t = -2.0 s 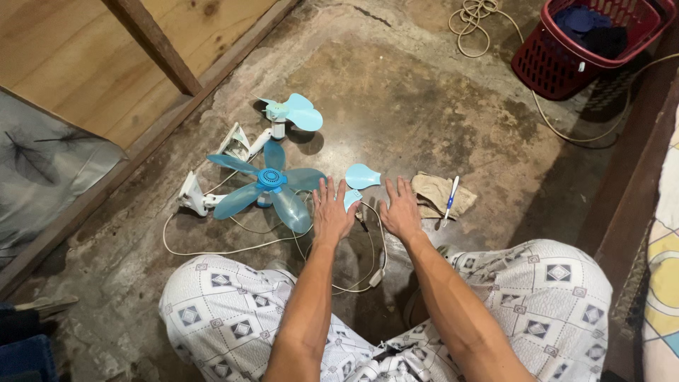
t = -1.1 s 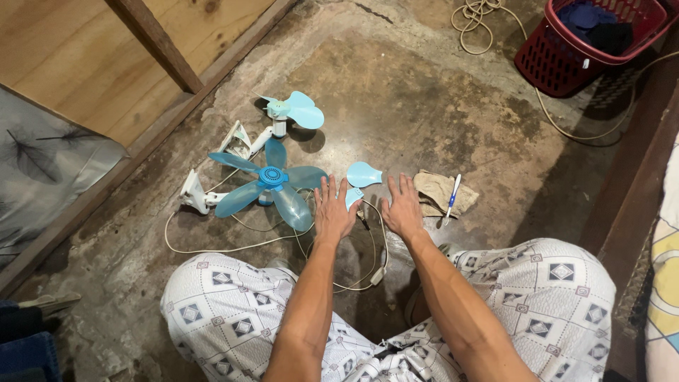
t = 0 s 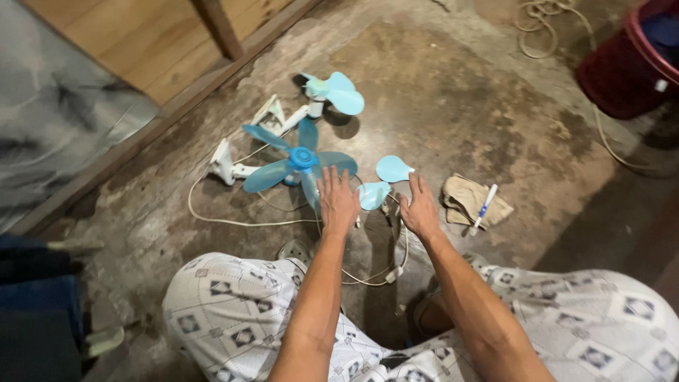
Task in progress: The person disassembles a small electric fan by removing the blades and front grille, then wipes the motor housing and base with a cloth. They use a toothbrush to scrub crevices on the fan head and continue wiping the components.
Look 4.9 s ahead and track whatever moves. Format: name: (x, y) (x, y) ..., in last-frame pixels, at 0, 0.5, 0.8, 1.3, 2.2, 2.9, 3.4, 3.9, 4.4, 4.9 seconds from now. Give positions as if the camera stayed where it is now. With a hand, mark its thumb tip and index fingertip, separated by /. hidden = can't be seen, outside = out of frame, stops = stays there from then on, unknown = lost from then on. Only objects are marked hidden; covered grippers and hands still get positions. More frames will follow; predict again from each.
clip fan with five translucent blue blades: (293, 168) (293, 168) (293, 168) (276, 169) (255, 93) (326, 123) (355, 78) (301, 77) (249, 70) (318, 81)
clip fan with pale blue hub: (314, 99) (314, 99) (314, 99) (336, 85) (429, 126) stops
pale blue fan blade: (346, 100) (346, 100) (346, 100) (369, 94) (460, 145) stops
pale blue fan blade: (338, 82) (338, 82) (338, 82) (362, 74) (455, 122) stops
left hand: (359, 192)/(344, 170) (339, 178)/(329, 155) (332, 178)/(324, 147) (315, 172)/(317, 161) (271, 105)/(279, 89) (323, 137)/(324, 89) (322, 160)/(291, 143) (329, 137)/(320, 140) (278, 124)/(272, 126) (345, 134)/(339, 131)
right hand: (402, 198)/(413, 175) (372, 168)/(382, 155) (369, 129)/(376, 128) (380, 115)/(380, 110) (447, 159)/(443, 159) (324, 147)/(330, 144) (360, 92)/(369, 97) (332, 174)/(324, 154) (403, 154)/(401, 166) (380, 149)/(376, 138)

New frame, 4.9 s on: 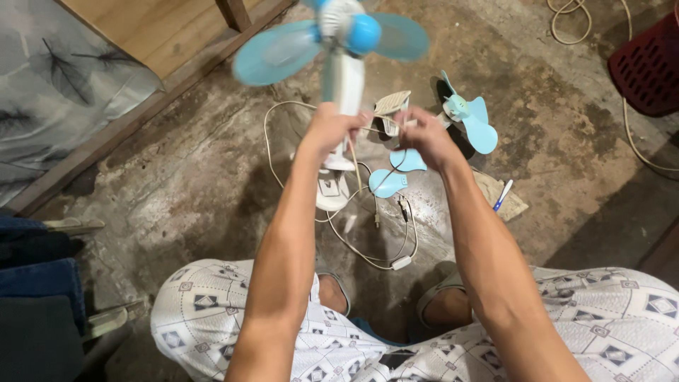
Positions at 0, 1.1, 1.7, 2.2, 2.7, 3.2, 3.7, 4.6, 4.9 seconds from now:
clip fan with five translucent blue blades: (344, 58) (359, 67) (359, 88) (236, 77) (325, 47) (322, 4) (357, 39) (359, 49) (359, 49)
clip fan with pale blue hub: (451, 114) (451, 114) (451, 114) (451, 114) (451, 114) (441, 109) (438, 118) (448, 118) (453, 137)
pale blue fan blade: (481, 135) (481, 135) (481, 135) (481, 135) (481, 135) (481, 135) (471, 142) (483, 139) (487, 153)
left hand: (367, 117)/(360, 114) (381, 107)/(389, 116) (385, 135)/(381, 138) (279, 60)/(287, 70) (354, 92)/(356, 97) (318, 68)/(311, 55) (330, 79)/(329, 75) (361, 134)/(358, 121) (364, 172)/(345, 154)
right hand: (402, 134)/(398, 123) (404, 112)/(408, 108) (401, 114)/(400, 116) (423, 161)/(416, 164) (360, 97)/(359, 95) (389, 122)/(400, 104) (388, 147)/(401, 129) (396, 150)/(407, 138) (400, 165)/(409, 152)

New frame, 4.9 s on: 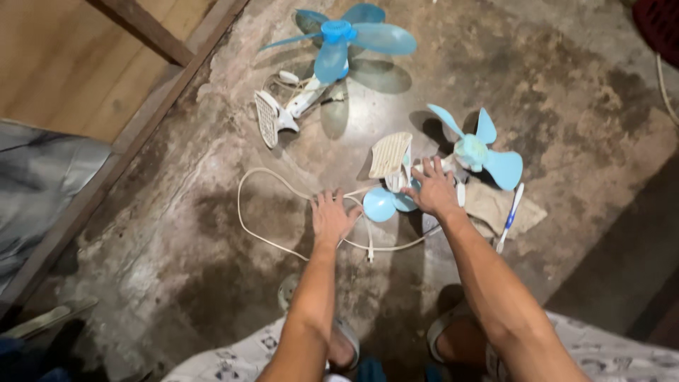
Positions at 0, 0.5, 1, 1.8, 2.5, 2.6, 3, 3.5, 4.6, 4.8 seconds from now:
clip fan with pale blue hub: (460, 157) (468, 158) (468, 158) (414, 150) (375, 160) (372, 166) (370, 196) (370, 160) (407, 168) (405, 152)
pale blue fan blade: (404, 199) (419, 224) (430, 247) stops
pale blue fan blade: (380, 204) (380, 204) (388, 202) (360, 206) stops
pale blue fan blade: (504, 169) (518, 171) (518, 171) (458, 174) (431, 169) (432, 168) (431, 176) (380, 81) (474, 214) (399, 212)
pale blue fan blade: (485, 127) (498, 131) (498, 131) (455, 135) (416, 112) (413, 122) (395, 143) (444, 126) (422, 94) (337, 80)
left hand: (363, 208)/(338, 187) (339, 232)/(337, 236) (389, 200)/(371, 180) (338, 177)/(338, 156) (364, 189)/(324, 166) (356, 194)/(315, 180) (405, 233)/(364, 194) (389, 194)/(389, 199) (417, 202)/(411, 188) (414, 214)/(409, 197)
right hand: (402, 190)/(411, 170) (416, 233)/(419, 212) (480, 218)/(489, 206) (468, 219)/(474, 210) (453, 181)/(448, 169) (454, 183)/(448, 168) (461, 196)/(447, 181) (427, 214)/(433, 184) (414, 221)/(416, 210) (423, 221)/(411, 210)

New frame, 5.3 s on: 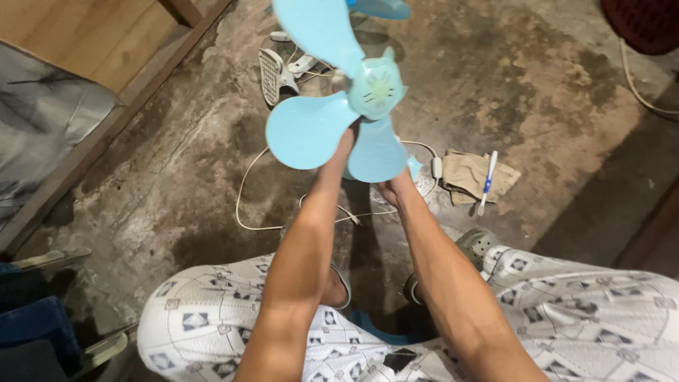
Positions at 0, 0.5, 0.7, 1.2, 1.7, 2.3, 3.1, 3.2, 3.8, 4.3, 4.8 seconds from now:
clip fan with pale blue hub: (371, 95) (334, 111) (351, 115) (352, 138) (359, 152) (356, 147) (406, 84) (405, 83) (433, 113) (376, 148) (372, 156)
pale blue fan blade: (355, 159) (360, 160) (384, 177) (396, 185) (399, 194) stops
pale blue fan blade: (318, 28) (293, 60) (335, 60) (335, 99) (381, 119) (383, 101) outside (442, 3) (464, 34) (386, 84) (374, 100)
pale blue fan blade: (307, 131) (279, 138) (300, 129) (305, 153) (312, 152) (310, 124) (355, 18) (355, 17) (381, 71) (324, 121) (319, 141)
left hand: (368, 108)/(359, 93) (333, 115)/(324, 98) (352, 108)/(343, 90) (360, 135)/(354, 111) (364, 148)/(365, 121) (286, 133)/(287, 131) (358, 143)/(349, 129) (360, 145)/(351, 132) (373, 183)/(365, 181) (332, 171)/(324, 160) (317, 171)/(317, 164)
right hand: (382, 144)/(374, 138) (362, 194)/(355, 169) (387, 193)/(387, 181) (399, 179)/(403, 168) (361, 151)/(359, 116) (355, 144)/(356, 125) (389, 101)/(386, 81) (388, 104)/(383, 84) (423, 130)/(417, 115) (374, 153)/(373, 142) (374, 158)/(373, 137)

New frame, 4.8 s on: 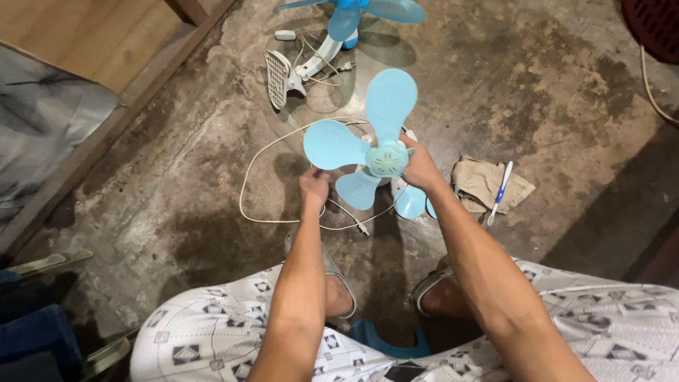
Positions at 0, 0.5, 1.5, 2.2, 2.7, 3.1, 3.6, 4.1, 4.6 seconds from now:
clip fan with pale blue hub: (386, 160) (386, 150) (387, 152) (388, 153) (389, 151) (378, 146) (371, 142) (366, 142) (365, 141)
pale blue fan blade: (389, 103) (391, 95) (449, 120) (446, 114) (459, 134) (460, 149) (432, 157) (450, 154) (447, 153)
pale blue fan blade: (332, 144) (316, 139) (369, 94) (364, 95) (386, 87) (406, 79) (417, 89) (395, 81) (395, 79)
left hand: (327, 173)/(327, 166) (382, 99)/(358, 76) (389, 141)/(385, 136) (388, 140)/(390, 132) (393, 140)/(384, 134) (388, 130)/(376, 125) (383, 131)/(371, 122) (373, 130)/(366, 125) (368, 127)/(364, 126)
right hand: (387, 162)/(387, 141) (373, 155)/(397, 123) (424, 133)/(417, 130) (414, 125)/(416, 119) (450, 122)/(498, 85) (402, 153)/(402, 129) (388, 165)/(404, 141) (389, 156)/(395, 133) (389, 148)/(398, 138)

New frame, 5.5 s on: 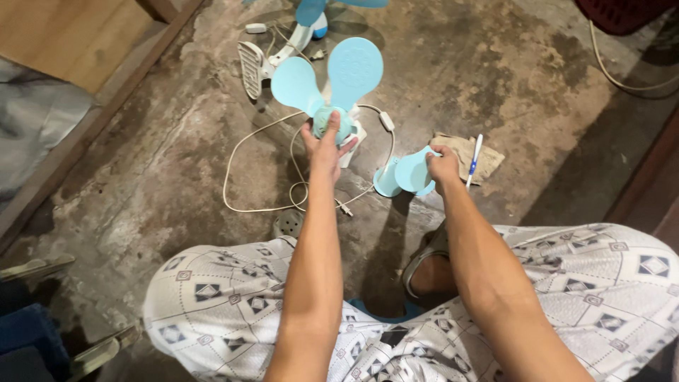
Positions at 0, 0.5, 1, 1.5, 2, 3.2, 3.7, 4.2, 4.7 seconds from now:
clip fan with pale blue hub: (334, 127) (336, 126) (334, 128) (333, 122) (337, 128) (336, 134) (341, 129) (344, 128) (350, 127)
pale blue fan blade: (354, 70) (369, 78) (400, 116) (405, 126) (395, 117) (403, 147) (422, 166) (413, 180) (413, 180)
left hand: (334, 114)/(318, 115) (338, 114)/(326, 111) (343, 127)/(330, 103) (340, 102)/(325, 106) (334, 102)/(326, 113) (327, 99)/(326, 107) (330, 94)/(325, 102) (361, 133)/(339, 99) (352, 137)/(347, 93)
right hand: (427, 154)/(429, 148) (425, 112)/(432, 84) (357, 132)/(358, 118) (357, 133)/(361, 121) (351, 125)/(354, 117) (412, 125)/(409, 110) (438, 176)/(437, 173) (390, 111)/(369, 80) (362, 132)/(358, 119)

